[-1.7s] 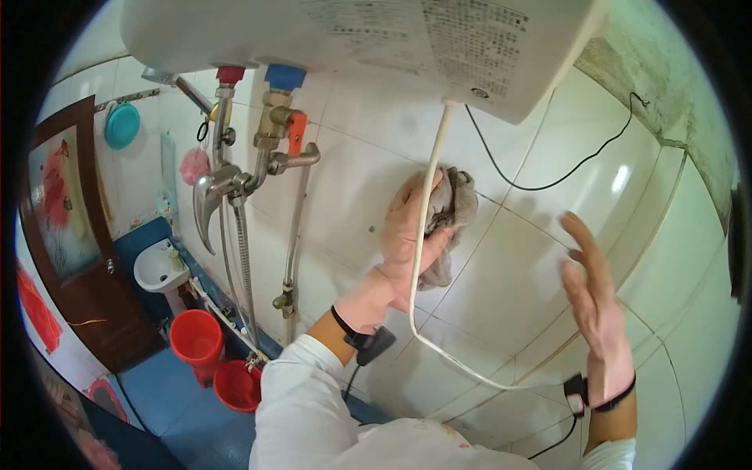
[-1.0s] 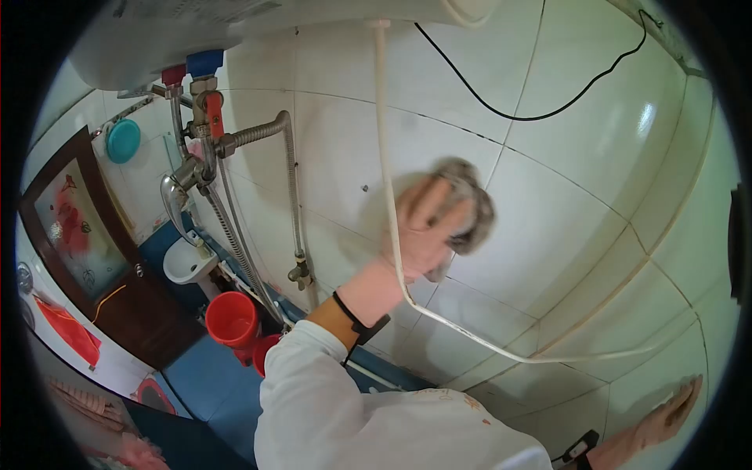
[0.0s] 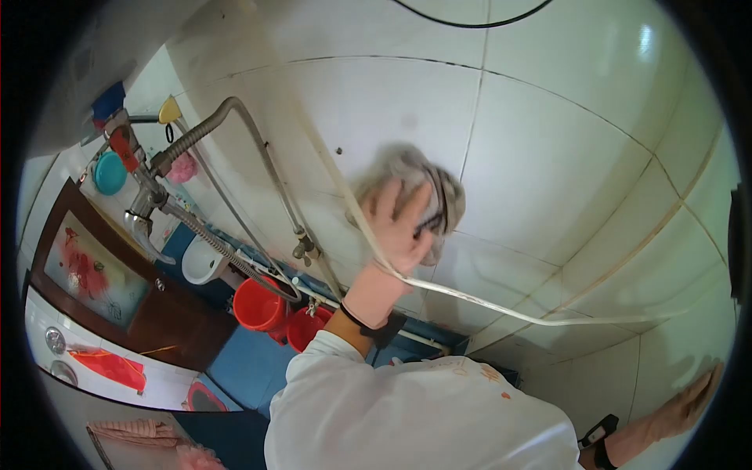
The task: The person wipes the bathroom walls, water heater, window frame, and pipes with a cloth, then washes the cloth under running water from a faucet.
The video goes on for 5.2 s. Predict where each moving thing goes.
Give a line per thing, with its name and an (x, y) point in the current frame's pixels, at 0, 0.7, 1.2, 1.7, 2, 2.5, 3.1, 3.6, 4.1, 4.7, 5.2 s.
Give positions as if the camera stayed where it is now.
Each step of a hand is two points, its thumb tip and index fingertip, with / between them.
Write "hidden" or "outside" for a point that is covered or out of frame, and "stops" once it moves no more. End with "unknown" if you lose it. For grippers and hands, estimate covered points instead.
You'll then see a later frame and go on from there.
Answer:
gray cleaning cloth: (415, 197) (298, 155) (310, 86) (289, 63) (402, 10) (623, 43) (675, 55) hidden (600, 220) (569, 267) (530, 344)
left hand: (418, 228)/(414, 187) (298, 135)/(266, 121) (300, 63)/(277, 37) (268, 6)/outside outside (628, 79)/(659, 38) unknown

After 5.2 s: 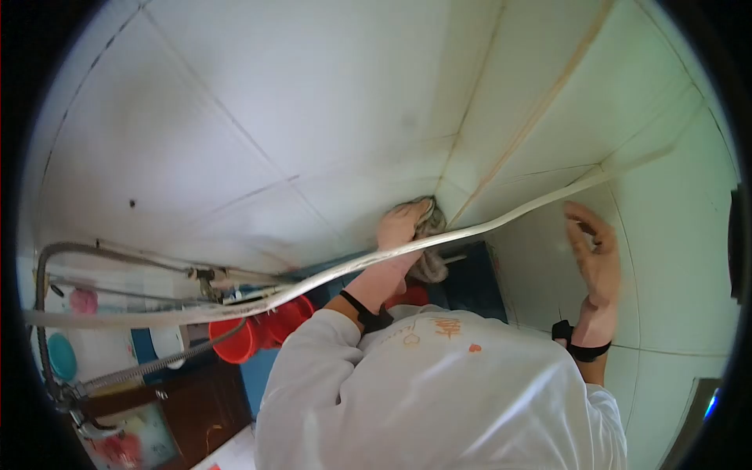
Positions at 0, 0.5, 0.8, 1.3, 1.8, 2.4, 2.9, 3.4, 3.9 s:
gray cleaning cloth: (427, 229) (504, 241) (507, 243) (556, 231) (580, 222) (565, 239) (536, 263) (465, 337) (556, 170)
left hand: (426, 230)/(425, 203) (501, 231)/(470, 193) (345, 259)/(342, 255) (229, 275)/(217, 274) (228, 267)/(217, 268) (221, 272)/(207, 272) (211, 260)/(200, 258) (212, 255)/(195, 253) (213, 255)/(197, 253)
right hand: (570, 228)/(574, 210) (507, 279)/(514, 220) (527, 262)/(517, 228) (587, 247)/(567, 226) (597, 246)/(580, 226) (567, 265)/(554, 247) (516, 282)/(508, 262) (462, 359)/(479, 319) (526, 154)/(578, 140)

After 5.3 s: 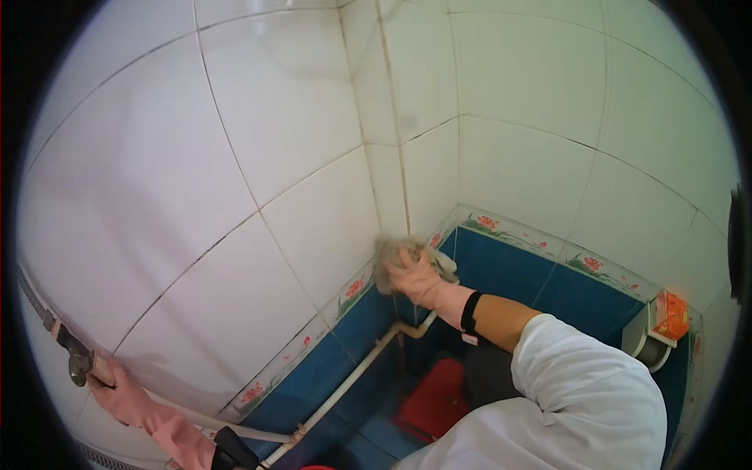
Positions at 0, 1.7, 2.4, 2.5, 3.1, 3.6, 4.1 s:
gray cleaning cloth: (402, 261) (525, 206) outside outside (499, 213) (420, 52) (480, 79)
left hand: (108, 359)/(90, 363) (110, 355)/(95, 368) (107, 356)/(94, 376) (107, 362)/(95, 380) (110, 354)/(93, 365) (113, 361)/(95, 372) (116, 345)/(99, 355)
right hand: (407, 284)/(392, 274) (531, 225)/(517, 211) outside outside (494, 228)/(477, 218) (408, 71)/(431, 37) (477, 66)/(479, 41)

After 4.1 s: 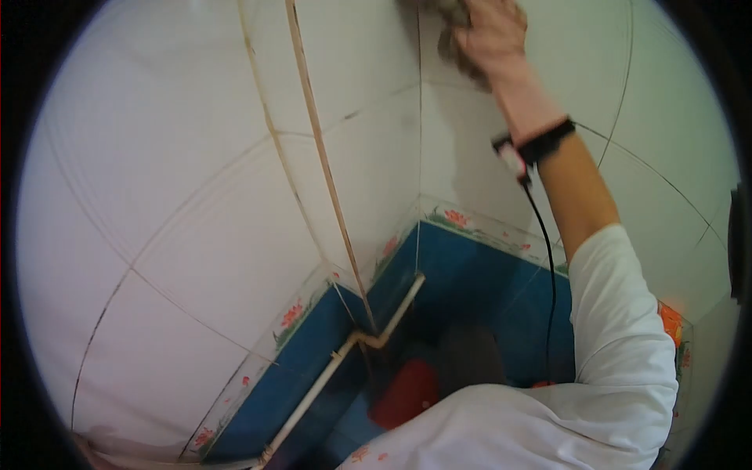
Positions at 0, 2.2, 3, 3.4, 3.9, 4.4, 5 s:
gray cleaning cloth: (458, 29) hidden hidden (471, 141) (212, 147) (307, 340) (300, 292)

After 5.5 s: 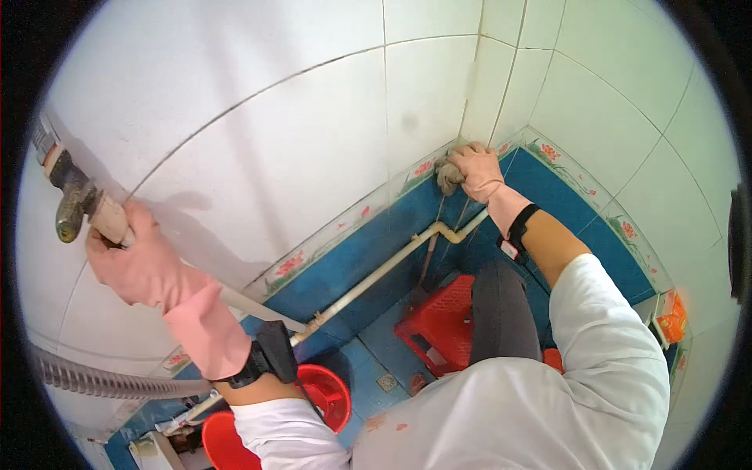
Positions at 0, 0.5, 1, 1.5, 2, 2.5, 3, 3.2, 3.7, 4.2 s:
gray cleaning cloth: (455, 169) (444, 152) (391, 92) hidden (221, 179) (284, 260) (297, 270) (342, 209) (350, 213) (316, 250)
left hand: (131, 201)/(109, 215) (129, 202)/(106, 220) (130, 203)/(109, 217) (131, 205)/(112, 219) (156, 256)/(109, 237) (284, 369)/(272, 352) (318, 442)/(310, 434) outside (315, 415)/(305, 405) (315, 409)/(302, 400)
right hand: (467, 171)/(454, 154) (436, 154)/(457, 134) (349, 126)/(391, 82) unknown

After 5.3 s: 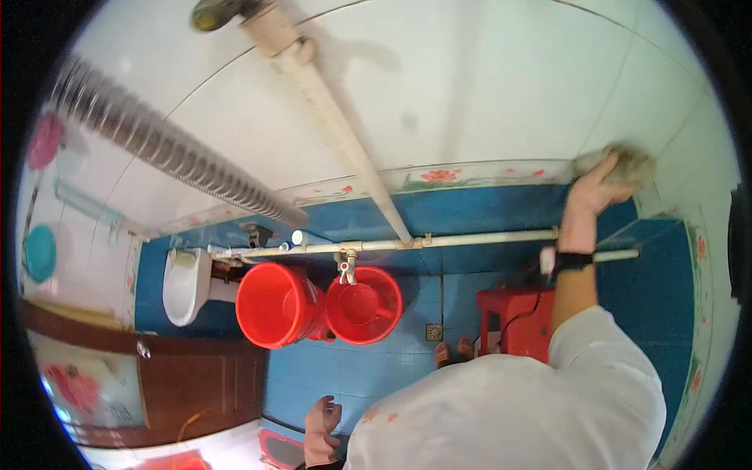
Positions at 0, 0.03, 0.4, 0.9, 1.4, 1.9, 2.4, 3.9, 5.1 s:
gray cleaning cloth: (617, 168) (602, 173) (509, 113) (439, 233) (440, 246) (424, 244) (448, 237) (360, 226) (387, 223)
left hand: (339, 406)/(331, 399) (341, 406)/(333, 398) (343, 369)/(334, 354) (308, 394)/(301, 383) (294, 383)/(289, 372) (281, 385)/(277, 376) (285, 377)/(281, 366) (321, 397)/(317, 389) (313, 398)/(310, 390)
right hand: (605, 150)/(632, 176) (590, 157)/(620, 180) (471, 134)/(514, 112) (444, 238)/(434, 225) (443, 245)/(438, 225) (427, 247)/(429, 226) (449, 240)/(453, 223) (350, 240)/(335, 234) (385, 245)/(381, 238)

